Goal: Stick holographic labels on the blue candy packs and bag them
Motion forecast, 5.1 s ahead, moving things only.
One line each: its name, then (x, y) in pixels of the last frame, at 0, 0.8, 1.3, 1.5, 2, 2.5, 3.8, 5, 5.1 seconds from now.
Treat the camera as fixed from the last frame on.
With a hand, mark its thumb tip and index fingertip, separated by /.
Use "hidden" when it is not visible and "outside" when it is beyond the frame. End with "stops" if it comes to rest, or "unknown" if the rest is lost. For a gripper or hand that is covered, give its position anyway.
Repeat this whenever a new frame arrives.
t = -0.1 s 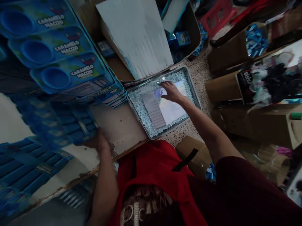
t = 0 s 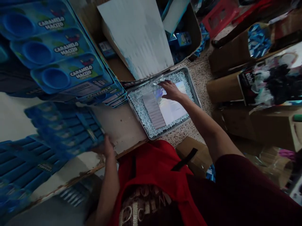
holographic label sheet: (166, 107) (175, 112) (165, 117) (147, 133) (127, 144) (126, 144) (106, 137) stops
holographic label strip: hidden hidden hidden hidden hidden hidden (59, 135) (45, 135) (38, 138)
right hand: (161, 97)/(158, 84) (173, 97)/(171, 97) (178, 99)/(175, 98) (155, 107)/(153, 96) (125, 123)/(117, 119) (132, 130)/(126, 130) (45, 134)/(63, 134) (11, 133)/(56, 127) (0, 138)/(54, 131)

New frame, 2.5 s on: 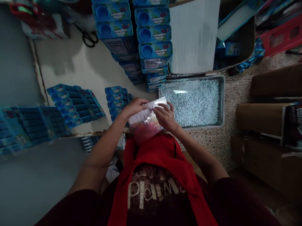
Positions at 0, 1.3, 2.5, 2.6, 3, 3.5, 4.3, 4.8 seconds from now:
holographic label sheet: (147, 121) (139, 107) (139, 107) (139, 107) (139, 107) (139, 107) (139, 107) (151, 109)
holographic label strip: hidden (110, 94) (106, 89) (103, 89) (104, 89) (112, 90) stops
holographic label strip: hidden hidden hidden hidden hidden (104, 97) (113, 96) (113, 97)
left hand: (147, 109)/(150, 108) (100, 91)/(101, 94) (103, 101)/(108, 99) (105, 101)/(108, 102) (105, 102)/(109, 102) (101, 95)/(99, 97) (103, 102)/(100, 105) (148, 109)/(148, 105)
right hand: (156, 112)/(151, 110) (107, 88)/(114, 93) (98, 78)/(116, 86) (95, 79)/(114, 88) (97, 83)/(115, 92) (108, 91)/(116, 91) (119, 95)/(127, 94) (163, 99)/(170, 96)

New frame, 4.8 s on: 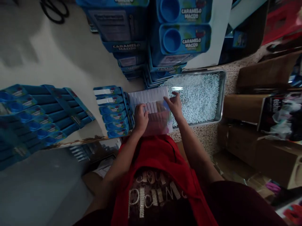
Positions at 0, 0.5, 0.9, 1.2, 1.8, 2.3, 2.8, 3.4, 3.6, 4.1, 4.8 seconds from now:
holographic label sheet: (152, 110) (162, 118) (158, 126) (159, 128) (154, 127) (153, 126) (158, 114) (148, 117) stops
holographic label strip: hidden hidden hidden hidden hidden hidden hidden (159, 118) (131, 122) (109, 108) (114, 107)
right hand: (164, 98)/(171, 93) (172, 102)/(177, 90) (161, 106)/(155, 100) (162, 112)/(157, 104) (163, 115)/(156, 109) (158, 114)/(158, 113) (163, 115)/(165, 117) (165, 119)/(169, 122) (135, 120)/(141, 123) (112, 108)/(116, 111) (114, 106)/(122, 109)

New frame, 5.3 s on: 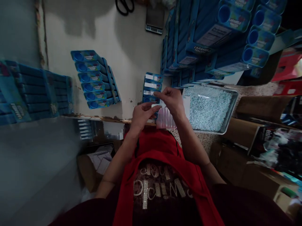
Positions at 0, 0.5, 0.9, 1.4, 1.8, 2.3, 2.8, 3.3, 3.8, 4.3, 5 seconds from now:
holographic label sheet: (175, 112) (175, 112) (175, 112) (175, 112) (175, 106) (175, 113) (176, 116) (175, 115) (175, 111) stops
holographic label strip: (157, 105) (147, 104) (146, 100) (147, 101) stops
holographic label strip: hidden hidden hidden hidden hidden hidden hidden hidden (199, 114) (181, 122) (147, 111)
left hand: (160, 104)/(156, 106) (143, 102)/(140, 105) (141, 98)/(139, 102) (142, 99)/(137, 100) (179, 114)/(180, 112) (181, 100)/(180, 99) (181, 101)/(181, 101) (181, 103)/(181, 103) (189, 98)/(187, 106) (178, 120)/(173, 120) (142, 110)/(140, 111)
right hand: (153, 90)/(163, 98) (153, 103)/(159, 97) (153, 100)/(156, 91) (153, 99)/(159, 93) (184, 106)/(184, 103) (187, 98)/(186, 94) (186, 103)/(182, 99) (186, 110)/(183, 110) (206, 114)/(204, 118) (187, 122)/(187, 125) (152, 110)/(154, 113)

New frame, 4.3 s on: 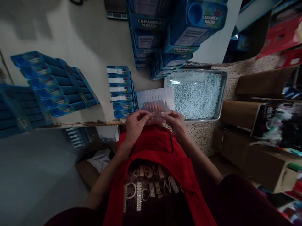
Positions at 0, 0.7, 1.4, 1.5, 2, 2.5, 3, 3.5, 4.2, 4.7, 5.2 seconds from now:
holographic label sheet: (156, 104) (156, 104) (156, 104) (156, 104) (156, 104) (156, 104) (156, 104) (156, 104) (153, 105) (155, 106) (169, 107)
holographic label strip: (157, 115) (118, 110) (121, 106) (122, 106) (119, 107) stops
holographic label strip: hidden hidden hidden hidden (127, 124) (116, 120) (115, 115) (119, 115) stops
left hand: (152, 113)/(149, 114) (109, 109)/(110, 111) (114, 104)/(112, 106) (115, 104)/(113, 105) (128, 129)/(125, 123) (114, 120)/(111, 122) (112, 115)/(110, 117) (115, 114)/(112, 115) (135, 122)/(132, 123) (152, 112)/(151, 110) (160, 104)/(152, 95)
right hand: (160, 114)/(164, 117) (122, 107)/(126, 111) (124, 104)/(134, 104) (126, 103)/(136, 104) (121, 100)/(136, 106) (121, 114)/(133, 114) (123, 112)/(128, 115) (125, 111)/(130, 111) (155, 104)/(158, 103) (169, 103)/(173, 96) (186, 105)/(185, 100)

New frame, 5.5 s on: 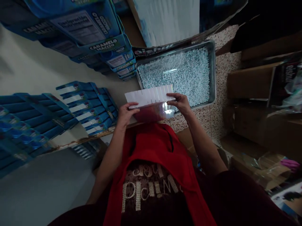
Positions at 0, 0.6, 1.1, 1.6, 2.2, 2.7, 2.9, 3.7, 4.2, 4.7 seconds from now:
holographic label sheet: (152, 104) (150, 105) (147, 111) (153, 106) (157, 100) (153, 102) (150, 102) (28, 130) stops
holographic label strip: hidden hidden hidden hidden hidden hidden (139, 117) outside outside outside
left hand: (140, 110)/(137, 104) (135, 98)/(134, 99) (141, 102)/(141, 103) (137, 99)/(134, 95) (135, 97)/(132, 92) (132, 98)/(130, 93) (127, 97)/(125, 92) outside/(7, 114) outside outside
right hand: (166, 103)/(166, 95) (164, 96)/(162, 93) (155, 98)/(156, 99) (169, 88)/(172, 89) (137, 99)/(133, 96) (141, 108)/(140, 108) (141, 112)/(141, 115) outside outside outside

